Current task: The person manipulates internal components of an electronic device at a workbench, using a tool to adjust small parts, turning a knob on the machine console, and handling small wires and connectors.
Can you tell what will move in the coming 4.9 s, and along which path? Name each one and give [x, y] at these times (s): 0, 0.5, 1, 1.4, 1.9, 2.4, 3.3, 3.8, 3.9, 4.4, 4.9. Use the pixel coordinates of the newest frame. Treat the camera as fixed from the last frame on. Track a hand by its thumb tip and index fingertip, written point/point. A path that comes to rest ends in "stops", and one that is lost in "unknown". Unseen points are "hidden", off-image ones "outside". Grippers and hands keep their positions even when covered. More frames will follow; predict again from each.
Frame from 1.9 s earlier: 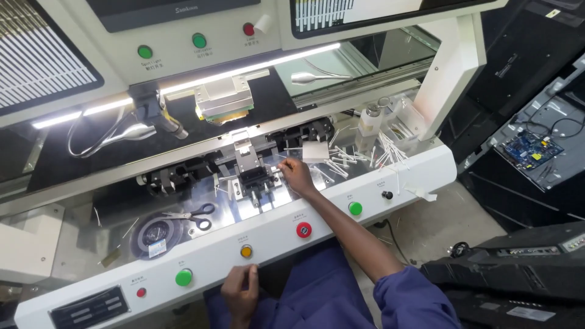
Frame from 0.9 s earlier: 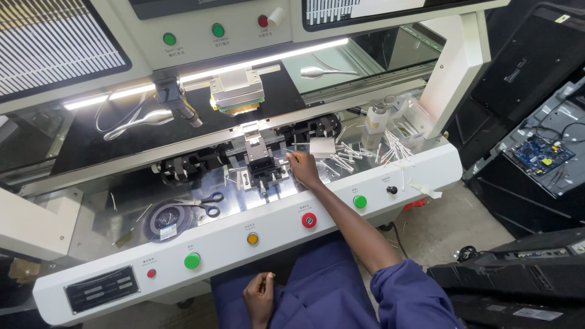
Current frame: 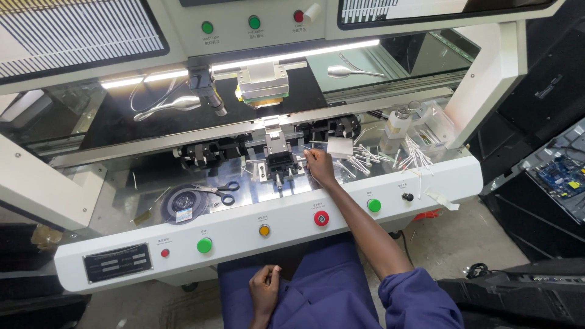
silver micrometer adjustment knob: [305, 157] [305, 158] [305, 158] [304, 158] [303, 160] [301, 158] [311, 165] [311, 168] [310, 169] [301, 159] [303, 158]
left hand: [276, 267]/[280, 272] [276, 267]/[279, 273] [276, 267]/[280, 273] [275, 267]/[279, 272] [275, 268]/[279, 273] [275, 264]/[278, 270] [287, 227]/[292, 227] [293, 190]/[296, 191] [295, 185]/[300, 187] [291, 169]/[294, 174] [291, 167]/[293, 172]
right hand: [304, 150]/[310, 164] [304, 151]/[309, 164] [304, 150]/[308, 164] [304, 151]/[307, 164] [304, 152]/[308, 165] [301, 150]/[302, 162] [313, 158]/[313, 168] [312, 160]/[310, 169] [311, 160]/[309, 169] [302, 153]/[300, 161] [304, 152]/[302, 160]

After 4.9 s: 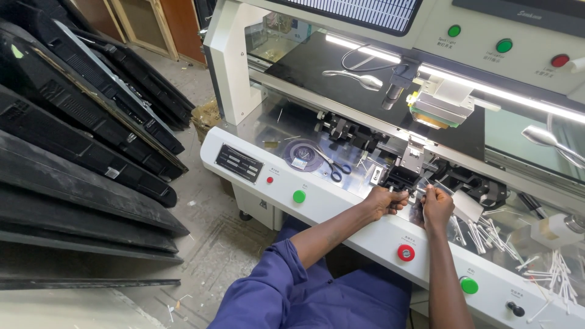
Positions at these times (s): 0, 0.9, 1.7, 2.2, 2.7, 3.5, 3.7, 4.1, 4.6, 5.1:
silver micrometer adjustment knob: [424, 192] [424, 193] [424, 192] [425, 193] [435, 199] [428, 196] [419, 190] [424, 190] stops
short silver adjustment knob: [404, 194] [403, 194] [404, 194] [404, 195] [422, 202] [418, 199] [404, 194] stops
right hand: [430, 188]/[421, 193] [429, 188]/[421, 194] [429, 188]/[421, 192] [430, 185]/[420, 195] [439, 195]/[433, 197] [435, 192]/[427, 196] [424, 186]/[419, 190] [428, 186]/[422, 190] stops

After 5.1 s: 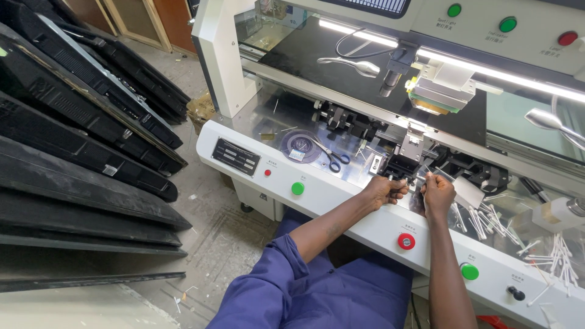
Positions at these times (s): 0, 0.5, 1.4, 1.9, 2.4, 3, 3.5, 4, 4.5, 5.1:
short silver adjustment knob: [403, 183] [404, 183] [405, 182] [406, 185] [419, 187] stops

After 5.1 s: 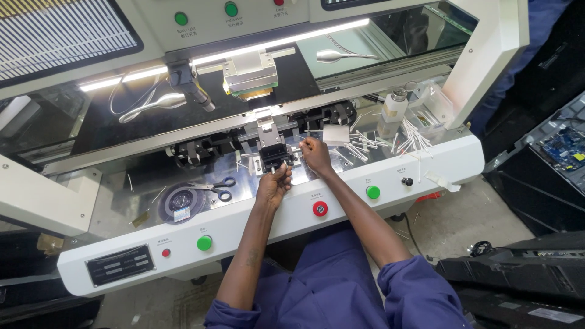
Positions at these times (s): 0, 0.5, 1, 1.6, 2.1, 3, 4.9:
left hand: [286, 164]/[290, 167] [285, 164]/[290, 167] [286, 163]/[289, 166] [294, 159]/[297, 163] [277, 172]/[286, 170] [278, 230]/[285, 226] [261, 274]/[263, 283]
right hand: [300, 143]/[299, 149] [298, 144]/[296, 150] [298, 146]/[296, 152] [307, 141]/[305, 144] [305, 138]/[303, 141] [299, 148]/[298, 152] [408, 143]/[405, 131]

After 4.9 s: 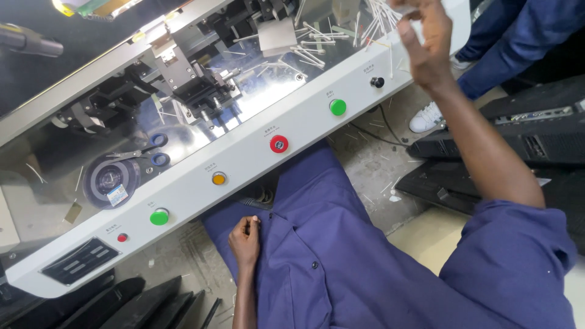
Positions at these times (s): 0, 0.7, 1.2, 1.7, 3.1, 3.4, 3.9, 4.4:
silver micrometer adjustment knob: [232, 73] [239, 49] [239, 51] [238, 56] [245, 45] [246, 52] stops
short silver adjustment knob: [224, 99] [224, 99] [224, 99] [224, 99] [227, 81] [228, 80] [222, 85] [221, 84]
left hand: [254, 218]/[258, 224] [263, 205]/[268, 211] [211, 116]/[200, 108] [222, 84]/[230, 88] [234, 75]/[244, 78] [233, 77]/[243, 80] [228, 86]/[239, 88] [229, 86]/[239, 88]
right hand: [403, 21]/[396, 0] [242, 36]/[240, 34] [242, 42]/[239, 50] [240, 45]/[236, 53] [244, 39]/[242, 45] [259, 28]/[255, 30] outside outside

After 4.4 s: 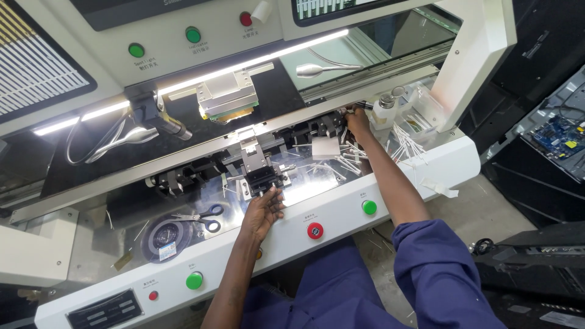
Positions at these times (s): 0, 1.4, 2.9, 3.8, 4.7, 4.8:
right hand: [345, 108]/[347, 107] [297, 170]/[295, 168] [285, 166]/[286, 170] stops

